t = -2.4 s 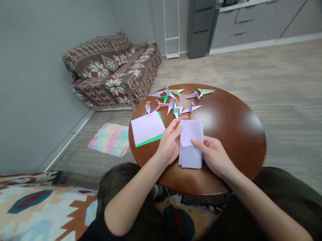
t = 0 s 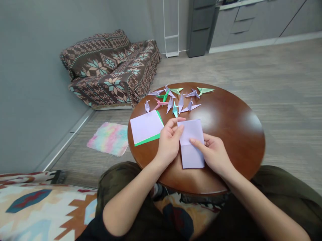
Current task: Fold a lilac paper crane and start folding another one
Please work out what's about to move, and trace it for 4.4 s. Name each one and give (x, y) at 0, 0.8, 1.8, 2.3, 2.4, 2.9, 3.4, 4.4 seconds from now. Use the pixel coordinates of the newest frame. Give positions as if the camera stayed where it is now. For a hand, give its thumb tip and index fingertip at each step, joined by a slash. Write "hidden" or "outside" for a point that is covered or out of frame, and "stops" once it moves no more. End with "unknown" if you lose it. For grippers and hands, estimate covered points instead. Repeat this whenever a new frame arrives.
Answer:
left hand: (187, 125)/(185, 121) (189, 148)/(192, 143) (192, 157)/(190, 142) stops
right hand: (189, 139)/(188, 142) (193, 142)/(199, 130) (199, 150)/(206, 141) (199, 151)/(206, 142) (199, 152)/(206, 142) (198, 152)/(206, 142) (197, 149)/(200, 138) (194, 149)/(188, 134)

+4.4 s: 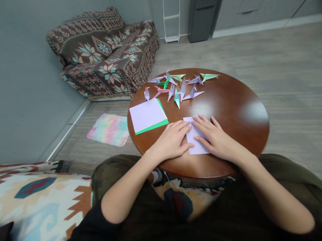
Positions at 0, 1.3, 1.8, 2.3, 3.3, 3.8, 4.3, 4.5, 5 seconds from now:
left hand: (194, 146)/(194, 129) (191, 137)/(189, 126) (182, 129)/(185, 126) (177, 122)/(182, 123) (193, 137)/(189, 125) (193, 138)/(189, 126) (192, 139)/(189, 127) (192, 139)/(189, 126) (184, 131)/(181, 122)
right hand: (196, 137)/(190, 122) (196, 136)/(190, 122) (197, 136)/(189, 122) (197, 136)/(189, 123) (195, 136)/(189, 123) (195, 136)/(188, 122) (194, 138)/(187, 123) (196, 130)/(198, 114) (193, 126)/(194, 113)

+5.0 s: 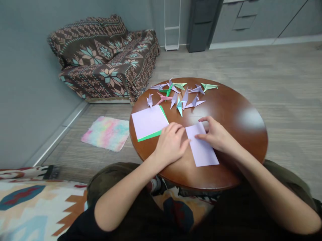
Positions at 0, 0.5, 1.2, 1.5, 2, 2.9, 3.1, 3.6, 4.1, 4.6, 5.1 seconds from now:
folded lilac paper sheet: (202, 143) (212, 145) stops
stack of lilac and green paper: (150, 123) (183, 138) stops
left hand: (188, 139)/(185, 130) (196, 153)/(197, 144) (203, 151)/(197, 138) stops
right hand: (197, 134)/(198, 121) (204, 136)/(209, 123) (204, 131)/(206, 124) (205, 132)/(208, 131) (205, 132)/(209, 134) (205, 133)/(210, 133) (204, 133)/(208, 128) (203, 133)/(208, 122) stops

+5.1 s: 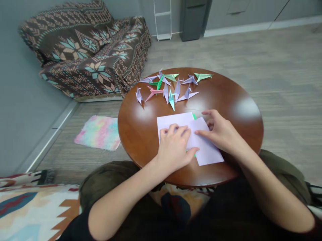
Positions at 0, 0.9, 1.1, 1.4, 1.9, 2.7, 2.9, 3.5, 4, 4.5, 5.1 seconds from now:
left hand: (199, 149)/(191, 133) (200, 150)/(191, 132) (200, 150)/(192, 133) (200, 150)/(192, 132) (200, 150)/(191, 132) (200, 150)/(192, 132) (200, 150)/(192, 132) (199, 150)/(192, 131) (198, 149)/(192, 136) (199, 150)/(193, 135) (177, 129)/(183, 128)
right hand: (196, 130)/(202, 115) (207, 147)/(207, 128) (207, 147)/(206, 128) (207, 147)/(207, 128) (206, 148)/(207, 128) (206, 148)/(207, 128) (206, 148)/(207, 128) (199, 139)/(191, 131) (196, 140)/(189, 128) stops

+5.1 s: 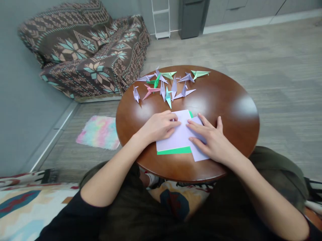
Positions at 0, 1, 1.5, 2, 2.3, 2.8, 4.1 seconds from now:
left hand: (174, 126)/(179, 126) (175, 126)/(179, 126) (176, 126)/(178, 126) (175, 127)/(177, 127) (183, 131)/(187, 128) (191, 140)/(190, 128) (195, 146)/(191, 131)
right hand: (191, 137)/(184, 126) (192, 137)/(184, 129) (192, 137)/(184, 128) (191, 137)/(183, 129) (191, 137)/(182, 127) (195, 141)/(188, 125) (202, 153)/(201, 138)

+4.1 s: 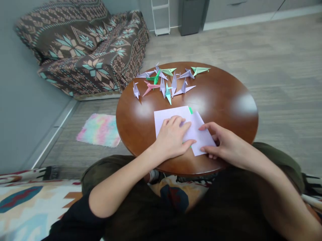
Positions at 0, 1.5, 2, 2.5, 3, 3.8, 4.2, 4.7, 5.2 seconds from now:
left hand: (194, 142)/(191, 126) (194, 142)/(191, 126) (195, 143)/(191, 124) (200, 148)/(192, 124) (197, 147)/(190, 122) (195, 145)/(191, 124) (201, 148)/(190, 124) stops
right hand: (202, 148)/(200, 133) (203, 138)/(205, 129) (195, 136)/(190, 120) (194, 134)/(189, 120) (203, 141)/(189, 130) (193, 131)/(187, 121) (200, 122)/(196, 113) (196, 129)/(189, 122) (197, 126)/(194, 121)

